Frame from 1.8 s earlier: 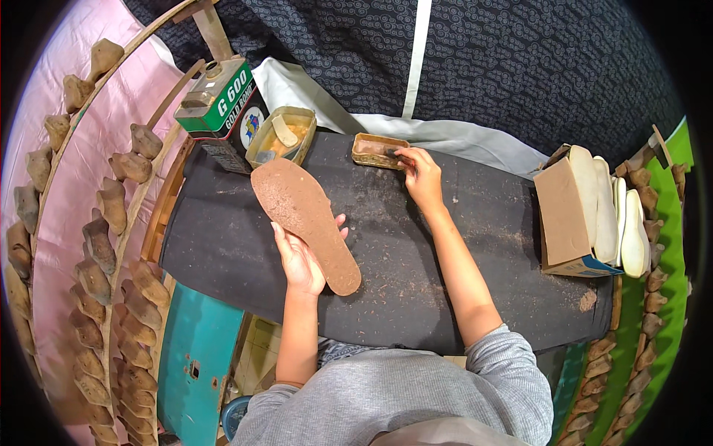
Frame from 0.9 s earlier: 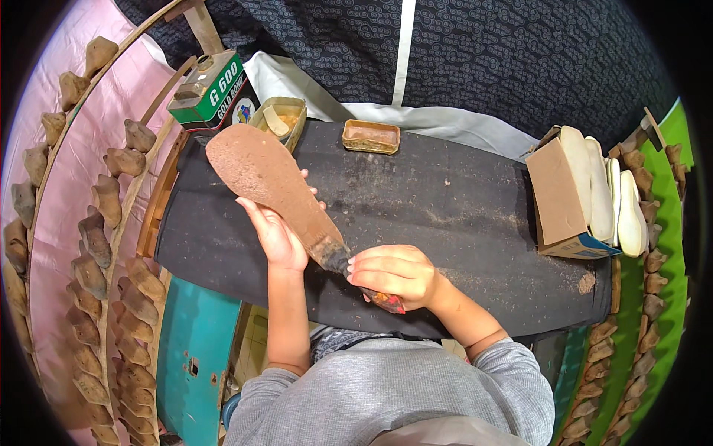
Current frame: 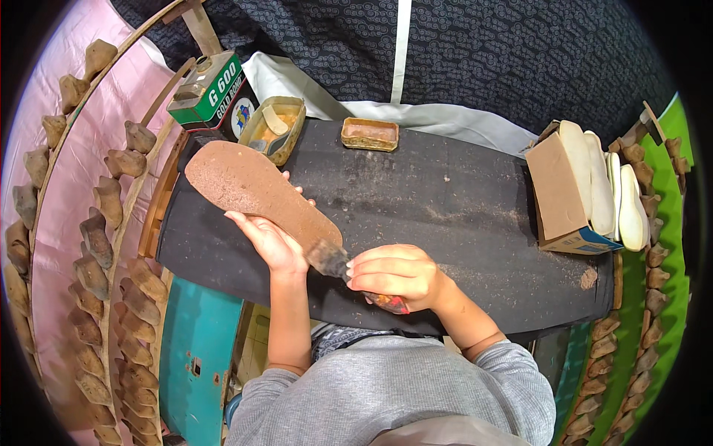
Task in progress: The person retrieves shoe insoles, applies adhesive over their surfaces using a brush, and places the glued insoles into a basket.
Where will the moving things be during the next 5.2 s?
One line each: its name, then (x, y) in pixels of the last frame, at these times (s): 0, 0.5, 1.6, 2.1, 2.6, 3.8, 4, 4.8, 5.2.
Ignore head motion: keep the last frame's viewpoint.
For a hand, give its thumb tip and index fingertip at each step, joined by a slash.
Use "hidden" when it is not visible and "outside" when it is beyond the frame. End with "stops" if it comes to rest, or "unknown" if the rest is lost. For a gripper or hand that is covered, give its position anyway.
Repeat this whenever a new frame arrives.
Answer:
brown shoe insole: (264, 198) (263, 203) (264, 207) (265, 210) (258, 213) (258, 213) (253, 212) (279, 201) (316, 204)
red-handled glue brush: (355, 275) (370, 273) (366, 269) (371, 271) (382, 249) (372, 268) (376, 257) (385, 259) (374, 247)
left hand: (223, 213)/(255, 173) (221, 216)/(250, 174) (228, 217)/(255, 179) (228, 220)/(254, 182) (216, 231)/(239, 187) (217, 235)/(236, 190) (215, 238)/(234, 190) (239, 213)/(282, 178) (273, 210)/(320, 187)
right hand: (369, 292)/(356, 282) (384, 281)/(371, 273) (374, 284)/(364, 271) (382, 289)/(370, 278) (391, 275)/(381, 263) (384, 287)/(371, 277) (386, 281)/(376, 271) (389, 279)/(385, 265) (376, 273)/(372, 256)

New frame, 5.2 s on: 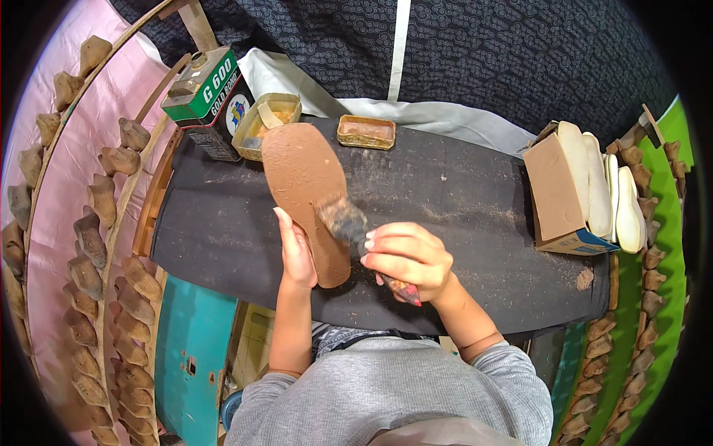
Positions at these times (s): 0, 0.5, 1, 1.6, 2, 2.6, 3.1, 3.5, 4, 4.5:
brown shoe insole: (311, 203) (321, 209) (318, 208) (340, 213) (343, 206) (350, 214) (349, 218) (346, 213) (335, 211) (323, 210)
red-handled glue brush: (370, 248) (386, 237) (377, 254) (395, 205) (408, 206) (386, 191) (378, 211) (385, 192) (389, 201) (397, 222)
left hand: (268, 209)/(315, 186) (276, 213)/(325, 197) (276, 208)/(325, 193) (297, 211)/(352, 209) (301, 205)/(351, 203) (309, 213)/(358, 210) (309, 212)/(355, 207) (307, 211)/(356, 209) (292, 213)/(347, 209) (280, 211)/(335, 203)
right hand: (372, 274)/(368, 257) (387, 258)/(385, 240) (384, 272)/(374, 257) (395, 226)/(396, 208) (403, 226)/(407, 208) (391, 216)/(387, 201) (381, 230)/(377, 214) (390, 211)/(389, 193) (392, 219)/(391, 204) (397, 242)/(394, 226)

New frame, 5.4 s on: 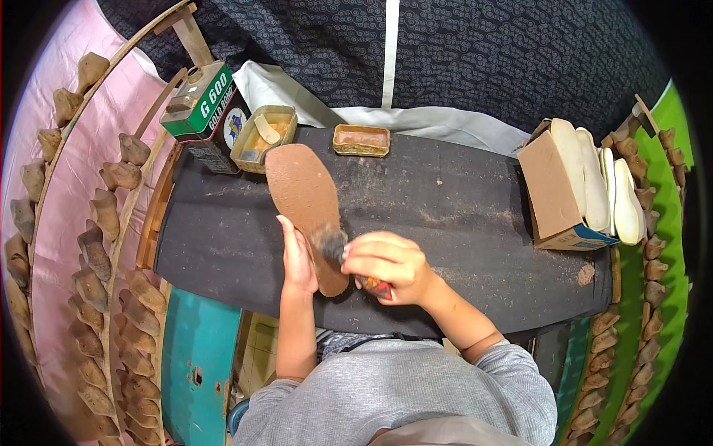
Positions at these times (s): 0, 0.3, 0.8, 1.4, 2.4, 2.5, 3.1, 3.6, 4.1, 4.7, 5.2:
brown shoe insole: (310, 216) (319, 220) (315, 218) (316, 219) (296, 214) (285, 216) (272, 218) (290, 217) (312, 221) (317, 219) (335, 222)
red-handled glue brush: (351, 260) (359, 226) (351, 252) (350, 259) (354, 269) (354, 285) (354, 285) (386, 176) (380, 145) (381, 148) (374, 145)
left hand: (276, 216)/(317, 200) (280, 216)/(318, 198) (285, 218)/(315, 201) (288, 219)/(316, 201) (267, 217)/(296, 197) (260, 218)/(291, 198) (243, 224)/(271, 199) (257, 223)/(290, 201) (283, 223)/(315, 206) (288, 219)/(322, 205) (303, 226)/(324, 209)
right hand: (361, 272)/(350, 261) (362, 249)/(355, 233) (359, 267)/(348, 253) (358, 282)/(349, 269) (366, 286)/(354, 277) (370, 294)/(355, 288) (370, 298)/(354, 291) (396, 191)/(386, 179) (389, 150)/(378, 140) (386, 167)/(387, 147) (360, 228)/(368, 198)

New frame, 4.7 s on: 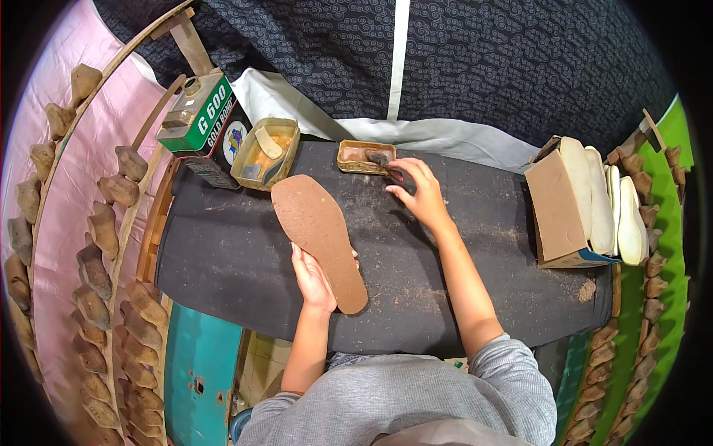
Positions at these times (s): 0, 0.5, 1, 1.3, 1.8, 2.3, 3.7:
brown shoe insole: (322, 242) (341, 247) (348, 278) (363, 332) (362, 420) outside (265, 428)
left hand: (292, 242)/(327, 227) (308, 251)/(329, 231) (346, 294)/(316, 263) (361, 343)/(321, 320) (363, 430)/(318, 423) outside (275, 440)/(264, 445)
right hand: (393, 187)/(395, 166) (366, 255)/(374, 223) (360, 284)/(358, 258) (373, 332)/(366, 304) (368, 418)/(352, 391) outside (276, 418)/(260, 414)

